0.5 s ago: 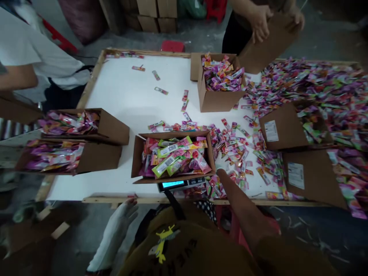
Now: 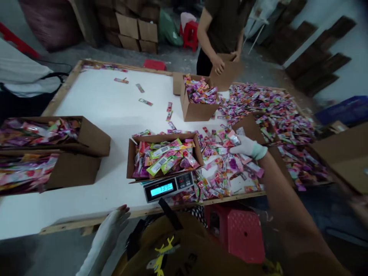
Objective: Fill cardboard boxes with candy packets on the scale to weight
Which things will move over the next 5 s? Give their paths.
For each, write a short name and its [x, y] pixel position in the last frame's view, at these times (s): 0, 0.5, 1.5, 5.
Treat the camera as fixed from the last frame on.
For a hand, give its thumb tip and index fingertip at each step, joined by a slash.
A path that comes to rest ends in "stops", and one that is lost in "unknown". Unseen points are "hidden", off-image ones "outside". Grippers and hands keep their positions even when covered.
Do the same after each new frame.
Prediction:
handful of candy packets: [235, 141] [156, 155] hidden hidden
right hand: [229, 152]/[227, 147] [169, 161]/[154, 153] [219, 149]/[224, 142] unknown

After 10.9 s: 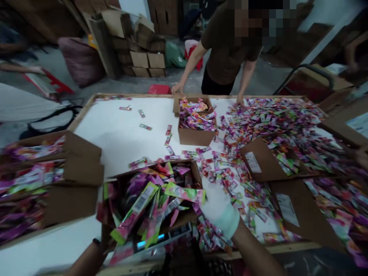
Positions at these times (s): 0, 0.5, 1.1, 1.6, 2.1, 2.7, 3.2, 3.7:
cardboard box of candy packets: hidden [132, 204] [129, 210] [129, 210] [129, 210] [129, 210] [129, 210] [121, 216]
few green candy packets: hidden hidden hidden hidden [127, 212] [240, 197] hidden hidden

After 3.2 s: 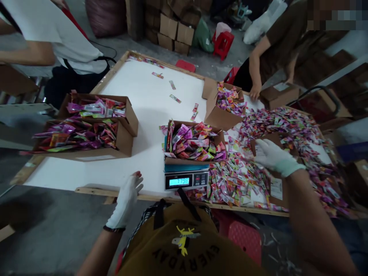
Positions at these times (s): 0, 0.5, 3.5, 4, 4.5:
cardboard box of candy packets: [194, 143] [193, 144] hidden [92, 139] [92, 139]
cardboard box of candy packets: hidden hidden [265, 171] [188, 148] [191, 146]
left hand: [136, 175]/[139, 174] [165, 140]/[164, 135] unknown

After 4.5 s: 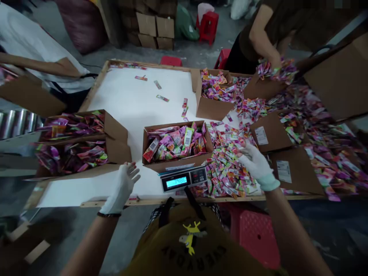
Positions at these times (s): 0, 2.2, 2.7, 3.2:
left hand: [129, 164]/[133, 164] [127, 195]/[130, 193] [134, 194]/[137, 191] [137, 187]/[139, 185]
right hand: [237, 151]/[240, 143] [184, 156]/[172, 143] unknown

